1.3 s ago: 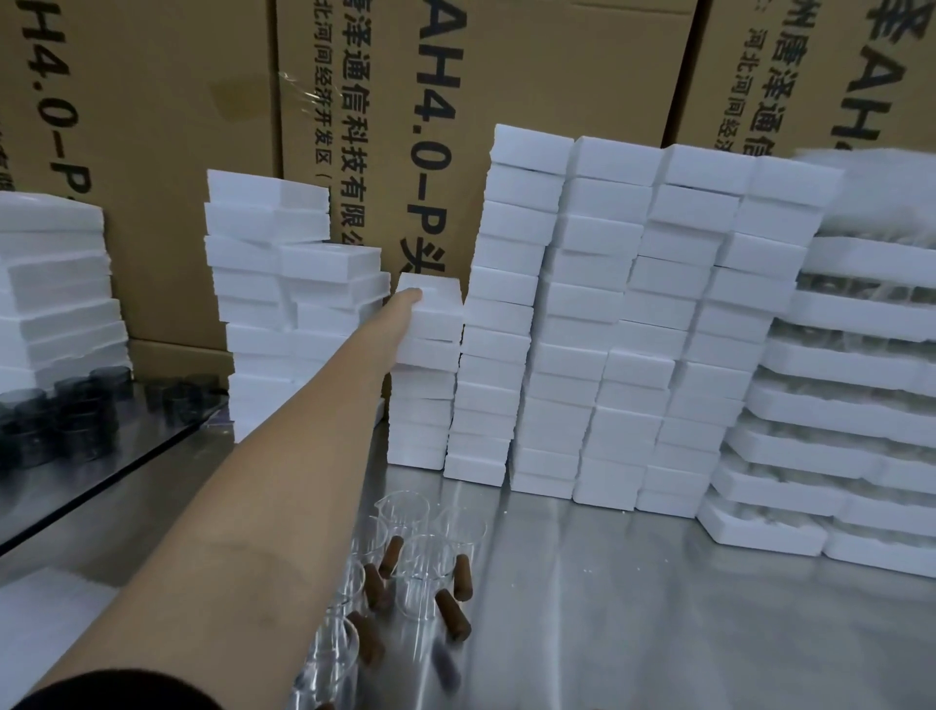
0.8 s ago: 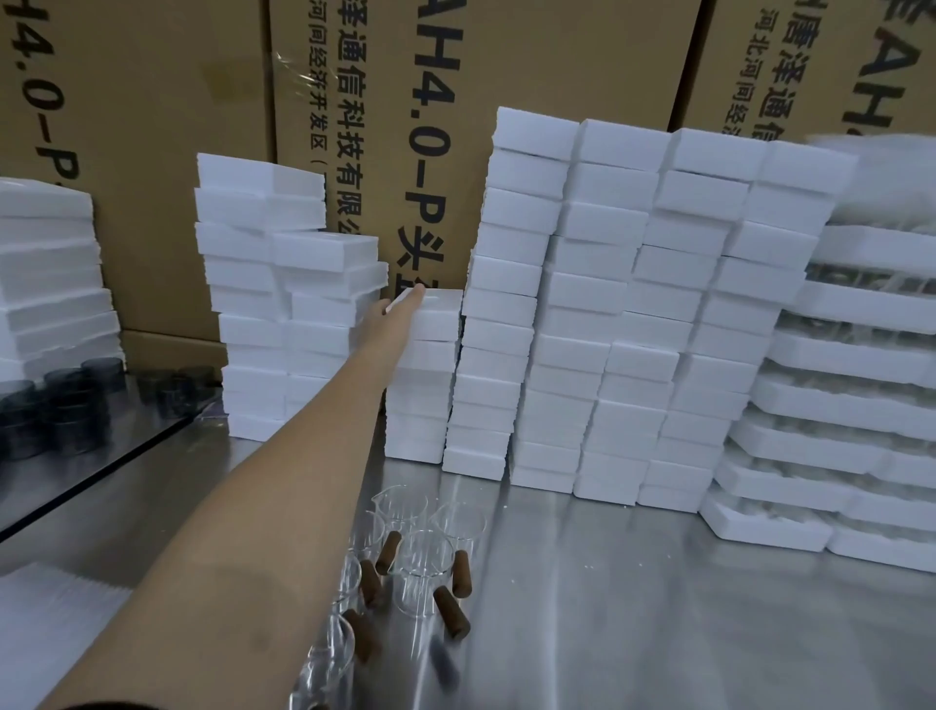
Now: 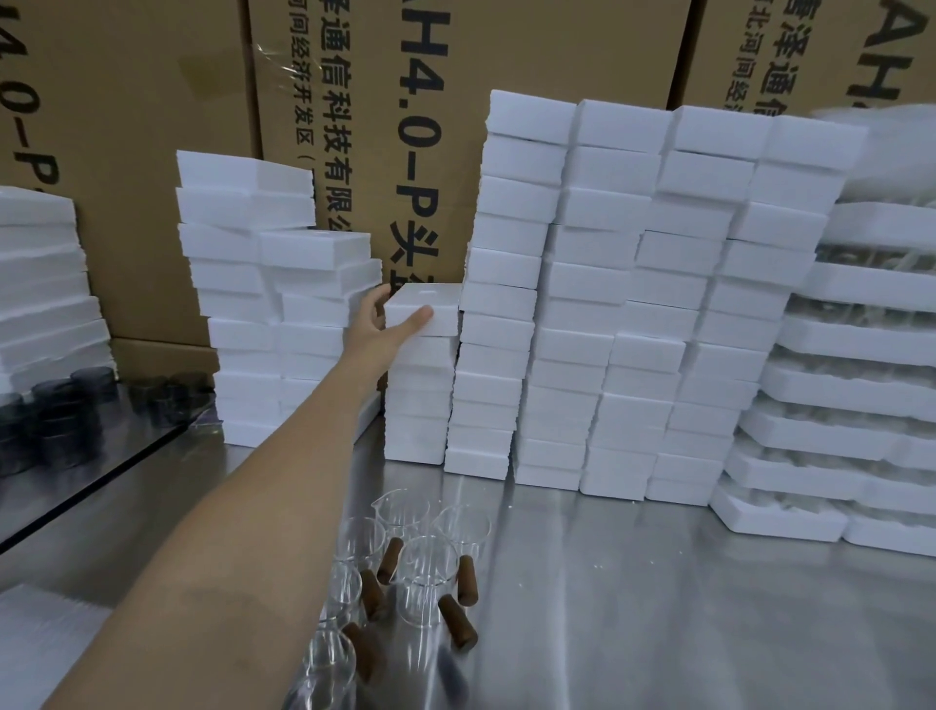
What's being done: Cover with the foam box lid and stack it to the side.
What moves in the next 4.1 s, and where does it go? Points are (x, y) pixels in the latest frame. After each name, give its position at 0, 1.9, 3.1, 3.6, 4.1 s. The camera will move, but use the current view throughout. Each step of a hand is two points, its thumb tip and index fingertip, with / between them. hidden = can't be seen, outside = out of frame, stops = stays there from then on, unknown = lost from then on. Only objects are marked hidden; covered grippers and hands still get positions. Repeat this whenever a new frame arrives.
white foam box base: (246, 173) hidden hidden outside outside
bubble wrap sheet: (44, 644) (44, 644) (44, 644) outside outside

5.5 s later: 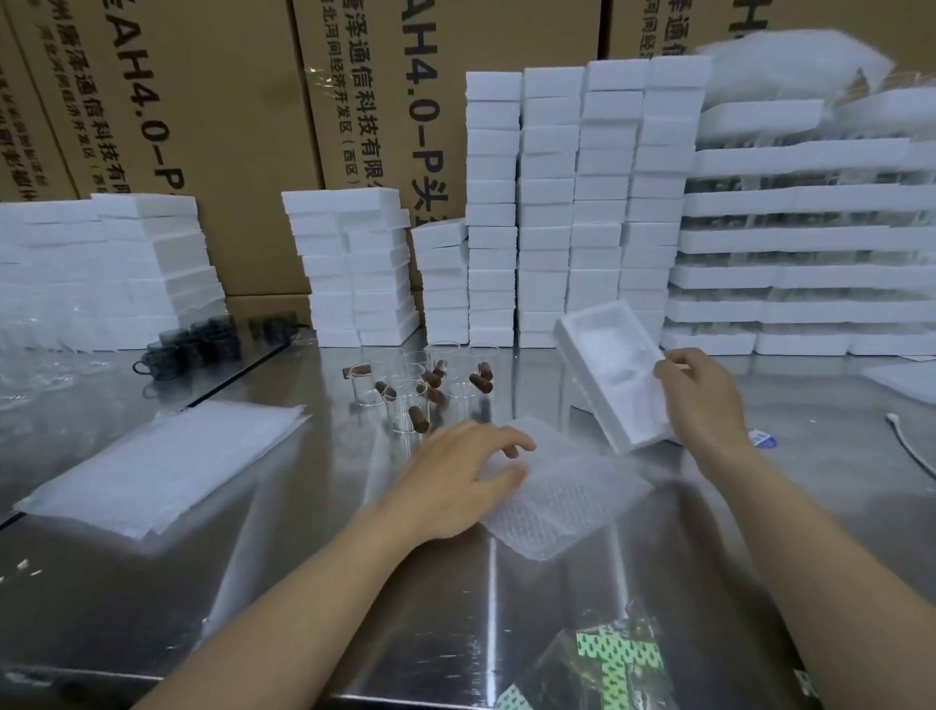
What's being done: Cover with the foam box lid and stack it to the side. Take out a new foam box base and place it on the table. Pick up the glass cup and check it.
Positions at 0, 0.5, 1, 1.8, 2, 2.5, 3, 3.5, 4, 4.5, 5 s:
white foam box base: (617, 375) (619, 420) (602, 420) (679, 441) stops
bubble wrap sheet: (553, 490) (532, 480) (506, 474) (513, 482) stops
glass cup with wooden handle: (407, 411) (407, 411) (407, 411) (394, 409) (386, 385) (517, 279) (537, 312) (544, 298) (544, 310) (534, 350) (533, 354)
left hand: (520, 463)/(532, 445) (493, 459)/(512, 431) (441, 462)/(486, 442) (408, 404)/(411, 431) (397, 386)/(405, 415) (516, 329)/(515, 324) (533, 362)/(538, 354) (549, 355)/(540, 351) (543, 358)/(539, 353) (555, 384)/(517, 317) (547, 380)/(512, 327)
right hand: (664, 363)/(655, 358) (658, 396)/(656, 409) (648, 401)/(647, 412) (631, 394)/(633, 383) (625, 393)/(627, 383) (577, 387)/(568, 391) (533, 389)/(541, 352) (542, 376)/(545, 351) (538, 386)/(508, 373) (599, 352)/(573, 354) (568, 390)/(573, 341)

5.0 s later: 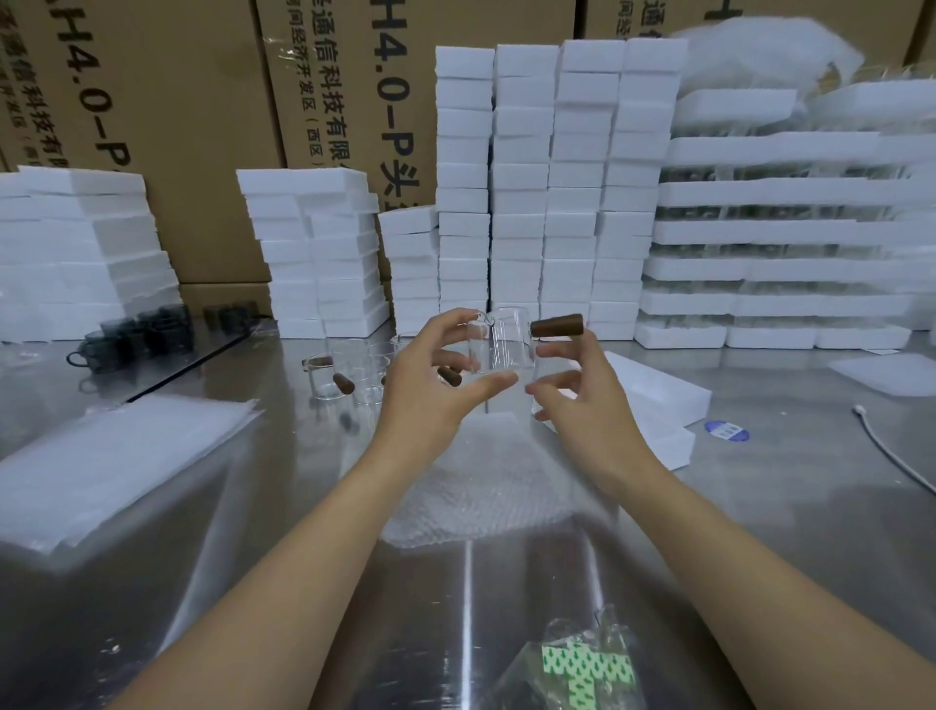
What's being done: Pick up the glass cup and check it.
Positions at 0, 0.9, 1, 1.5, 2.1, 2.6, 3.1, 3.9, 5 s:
bubble wrap sheet: (480, 483) (480, 483) (480, 483) (480, 483) (480, 483) (480, 483) (481, 490) (422, 462) (489, 362)
glass cup with wooden handle: (503, 344) (511, 375) (512, 377) (511, 371) (496, 363) (493, 340) (545, 312) (525, 331) (505, 358)
left hand: (515, 370)/(479, 313) (507, 398)/(499, 337) (508, 402)/(499, 324) (505, 409)/(484, 354) (509, 394)/(477, 339) (502, 375)/(497, 353) (511, 490)/(503, 457) (489, 424)/(480, 439) (490, 364)/(501, 358)
right hand: (539, 382)/(543, 329) (514, 403)/(524, 337) (514, 405)/(523, 337) (515, 402)/(531, 342) (501, 395)/(540, 315) (517, 382)/(500, 396) (563, 351)/(556, 349) (555, 347)/(539, 366) (535, 374)/(519, 398)

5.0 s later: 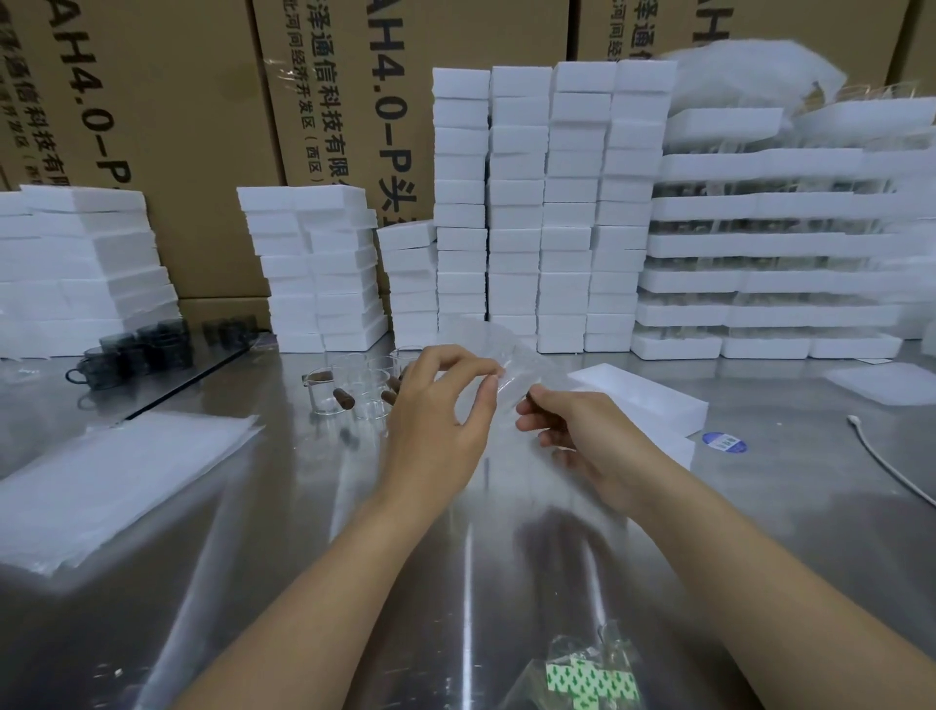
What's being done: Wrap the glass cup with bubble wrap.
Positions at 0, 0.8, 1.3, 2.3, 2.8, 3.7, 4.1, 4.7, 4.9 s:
bubble wrap sheet: (490, 381) (474, 375) (491, 396) (520, 398) (485, 397) (481, 392) (502, 390) (490, 407) (492, 408)
glass cup with wooden handle: (505, 373) (495, 360) (483, 377) (491, 383) (466, 387) (455, 387) (477, 402) (484, 412) (485, 414)
left hand: (490, 380)/(501, 373) (429, 344)/(407, 315) (487, 379)/(471, 362) (506, 381)/(490, 368) (465, 357)/(478, 368) (442, 347)/(468, 360) (488, 376)/(492, 382) (490, 373)/(508, 396) (499, 375)/(513, 397)
right hand: (534, 389)/(518, 412) (527, 375)/(534, 410) (514, 398)/(492, 380) (530, 429)/(532, 431) (495, 449)/(526, 455) (496, 424)/(523, 364) (508, 397)/(558, 337) (513, 420)/(493, 422) (482, 433)/(479, 443)

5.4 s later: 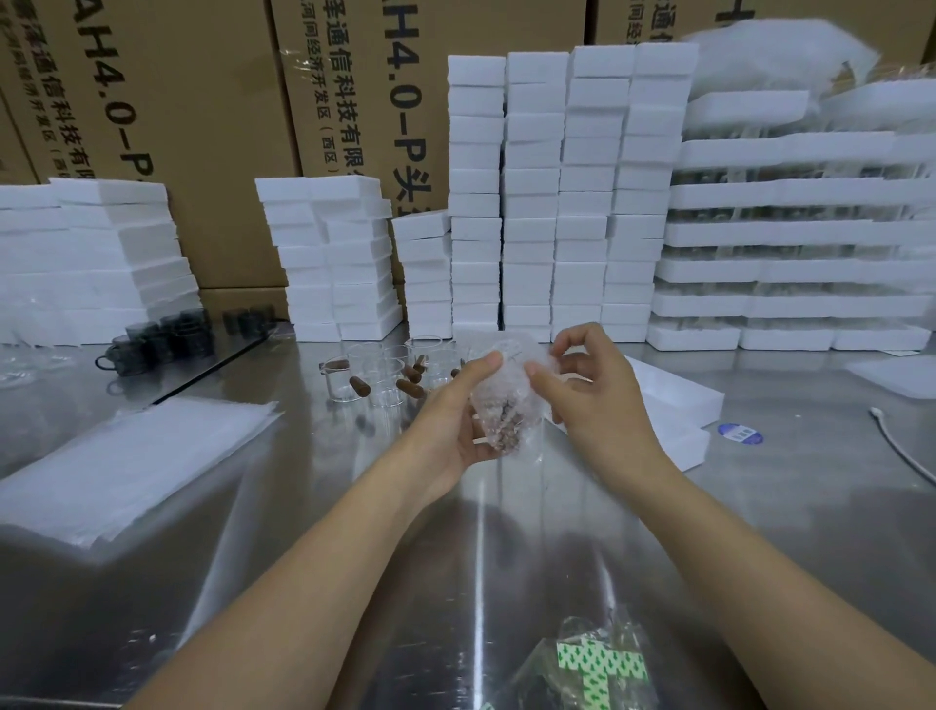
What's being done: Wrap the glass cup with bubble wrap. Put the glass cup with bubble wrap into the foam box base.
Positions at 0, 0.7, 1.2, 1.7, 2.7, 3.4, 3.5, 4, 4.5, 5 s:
white foam box base: (676, 438) (676, 438) (559, 428) (523, 450) (522, 450) (537, 466) stops
white foam box lid: (676, 392) (676, 392) (676, 392) (676, 392) (676, 392) (644, 385) (635, 374) (530, 361) (544, 391) (536, 416)
bubble wrap sheet: (509, 389) (483, 387) (467, 357) (506, 379) (513, 417) (518, 425) (521, 427) (517, 437) (517, 437) hidden
glass cup with wooden handle: (505, 395) (481, 393) (455, 364) (494, 384) (505, 420) (507, 427) (509, 429) (509, 439) (509, 439) hidden
left hand: (511, 360)/(527, 374) (497, 357)/(505, 376) (471, 347)/(461, 347) (522, 409)/(490, 351) (498, 390)/(493, 369) (537, 436)/(516, 406) (532, 409)/(522, 400) (499, 360)/(473, 339) (471, 362)/(475, 354) (457, 382)/(446, 409)
right hand: (528, 367)/(549, 358) (506, 396)/(490, 383) (585, 439)/(570, 428) (550, 420)/(549, 428) (553, 448)/(544, 443) (651, 418)/(672, 402) (650, 385)/(671, 381) (615, 330)/(602, 339) (595, 346)/(583, 358) (587, 376)/(577, 390)

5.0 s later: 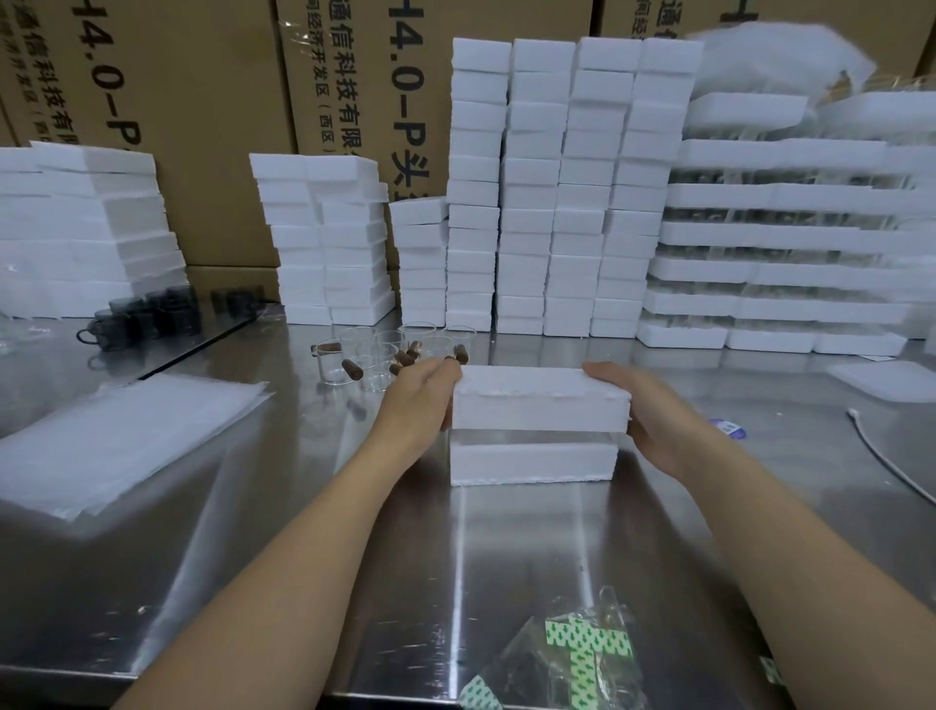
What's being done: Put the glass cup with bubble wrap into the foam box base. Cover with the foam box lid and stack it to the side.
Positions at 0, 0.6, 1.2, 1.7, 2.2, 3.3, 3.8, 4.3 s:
white foam box base: (532, 457) (532, 457) (530, 459) (527, 435) (510, 413) (397, 129) (417, 150) hidden
white foam box lid: (538, 398) (538, 399) (535, 408) (535, 396) (532, 379) (394, 94) (410, 129) hidden
left hand: (453, 367)/(442, 393) (448, 379)/(456, 390) (450, 379)/(463, 389) (472, 361)/(460, 402) (466, 339)/(464, 345) (388, 109)/(387, 142) (408, 125)/(396, 152) unknown
right hand: (582, 366)/(570, 380) (579, 365)/(564, 380) (572, 377)/(557, 393) (577, 374)/(561, 393) (578, 382)/(550, 390) (499, 390)/(508, 355) unknown

